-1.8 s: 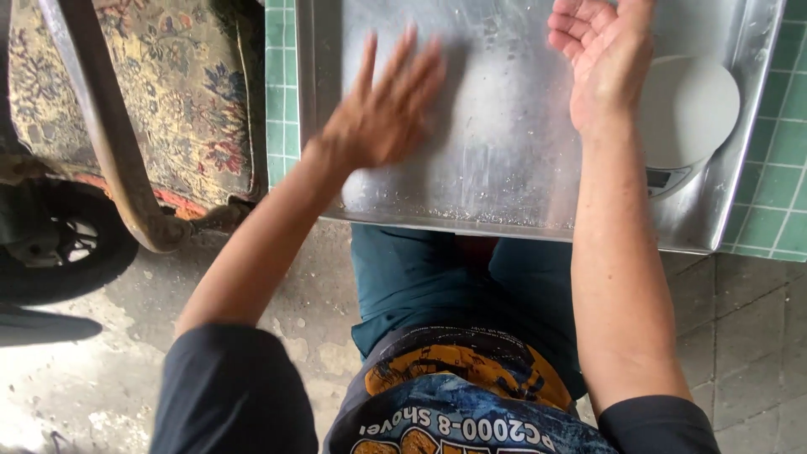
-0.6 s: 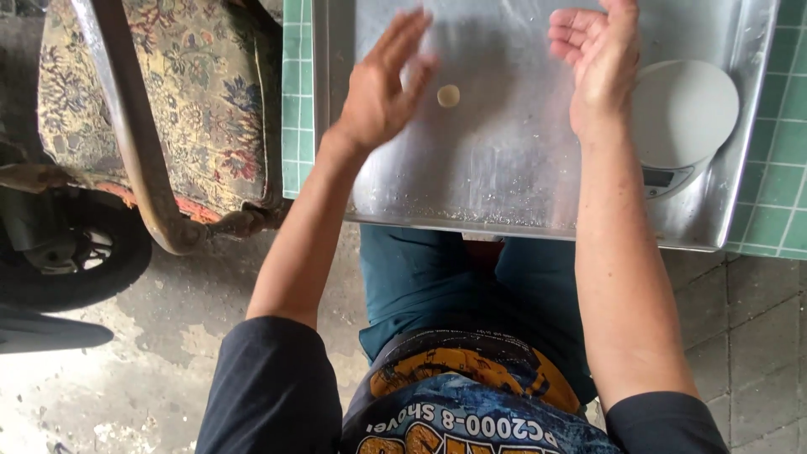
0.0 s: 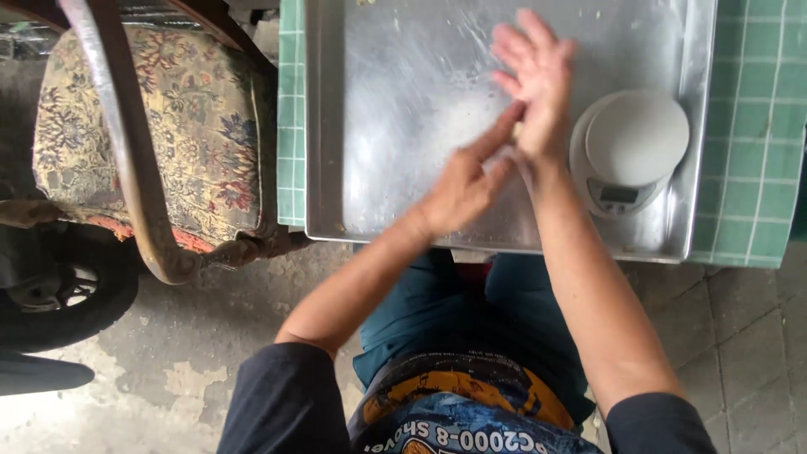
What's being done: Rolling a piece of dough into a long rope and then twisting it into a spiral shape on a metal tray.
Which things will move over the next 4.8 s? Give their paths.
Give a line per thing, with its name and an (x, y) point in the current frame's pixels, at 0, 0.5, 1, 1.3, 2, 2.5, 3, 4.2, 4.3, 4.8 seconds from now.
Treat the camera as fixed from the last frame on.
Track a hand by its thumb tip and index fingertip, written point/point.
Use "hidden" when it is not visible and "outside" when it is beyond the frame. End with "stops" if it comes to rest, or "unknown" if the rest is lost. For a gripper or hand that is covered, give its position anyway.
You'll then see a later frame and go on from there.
small pale dough piece: (517, 130) (496, 135) (476, 140) (465, 142) (460, 129) hidden hidden hidden hidden hidden
left hand: (512, 148)/(517, 107) (473, 132)/(482, 68) (461, 133)/(491, 81) (424, 111)/(481, 86) (484, 188)/(474, 147) (505, 142)/(486, 84) (530, 59)/(511, 8) (526, 144)/(521, 76) (524, 141)/(517, 73) (527, 118)/(515, 51)
right hand: (572, 52)/(526, 11) (537, 123)/(524, 35) (515, 144)/(525, 60) (539, 113)/(559, 41) (528, 219)/(533, 196) (539, 214)/(545, 199) stops

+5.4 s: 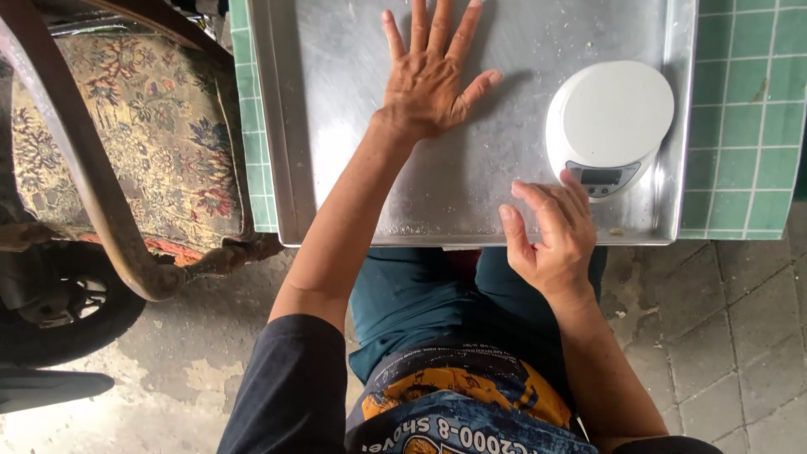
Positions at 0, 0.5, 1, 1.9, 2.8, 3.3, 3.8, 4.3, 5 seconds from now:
small pale dough piece: hidden hidden (420, 129) (406, 180) (444, 78) (425, 144) (405, 178) (413, 164) (429, 90)
left hand: (496, 77)/(474, 2) (496, 102)/(475, 28) (491, 139)/(476, 61) (419, 254)/(410, 198) (499, 38)/outside (463, 184)/(462, 117) (446, 259)/(425, 196) (449, 233)/(430, 167) (495, 94)/(489, 27)

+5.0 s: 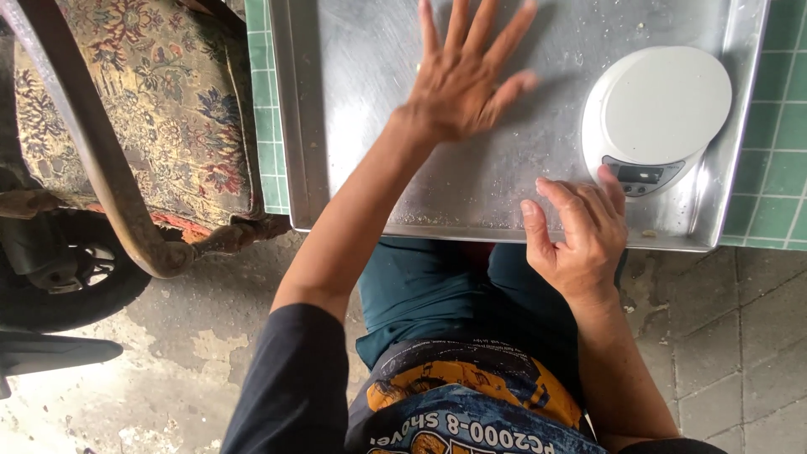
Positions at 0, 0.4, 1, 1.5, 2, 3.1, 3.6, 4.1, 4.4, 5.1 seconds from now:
small pale dough piece: (459, 72) (479, 64) (489, 28) (488, 16) outside (464, 128) (470, 131) (479, 106) (482, 74) (468, 144)
left hand: (533, 79)/(532, 3) (513, 134)/(496, 50) (554, 75)/outside (550, 104)/(524, 12) (522, 5)/outside (418, 130)/(414, 143) (483, 208)/(476, 158) (482, 168)/(469, 102) (482, 118)/(458, 40) (472, 259)/(468, 179)
right hand: (532, 199)/(539, 186) (530, 199)/(540, 186) (530, 201)/(538, 189) (528, 201)/(539, 188) (530, 200)/(541, 187) (509, 124)/(502, 121) (486, 190)/(483, 153) (481, 163)/(499, 97) (484, 107)/(516, 36) (477, 232)/(481, 175)

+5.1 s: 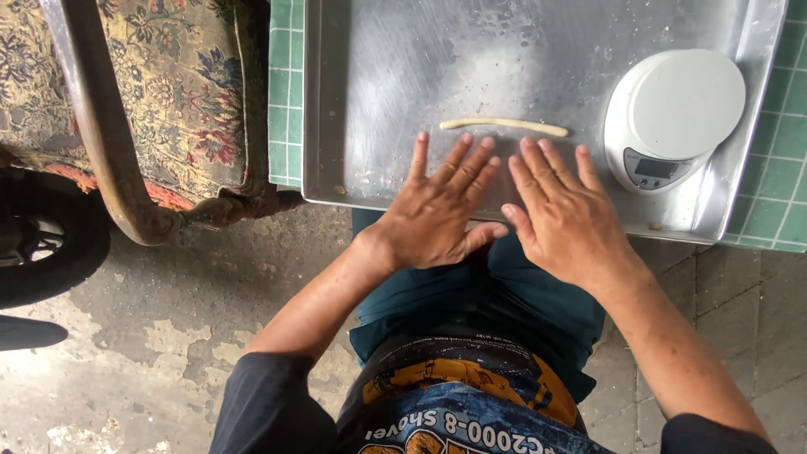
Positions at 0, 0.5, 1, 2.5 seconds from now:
small pale dough piece: (504, 122) (511, 113) (529, 63) outside
left hand: (503, 236)/(502, 158) (524, 196)/(518, 126) (526, 93)/(512, 19) (526, 50)/outside
right hand: (506, 212)/(512, 156) (517, 178)/(523, 142) (520, 93)/(566, 26) (524, 72)/outside

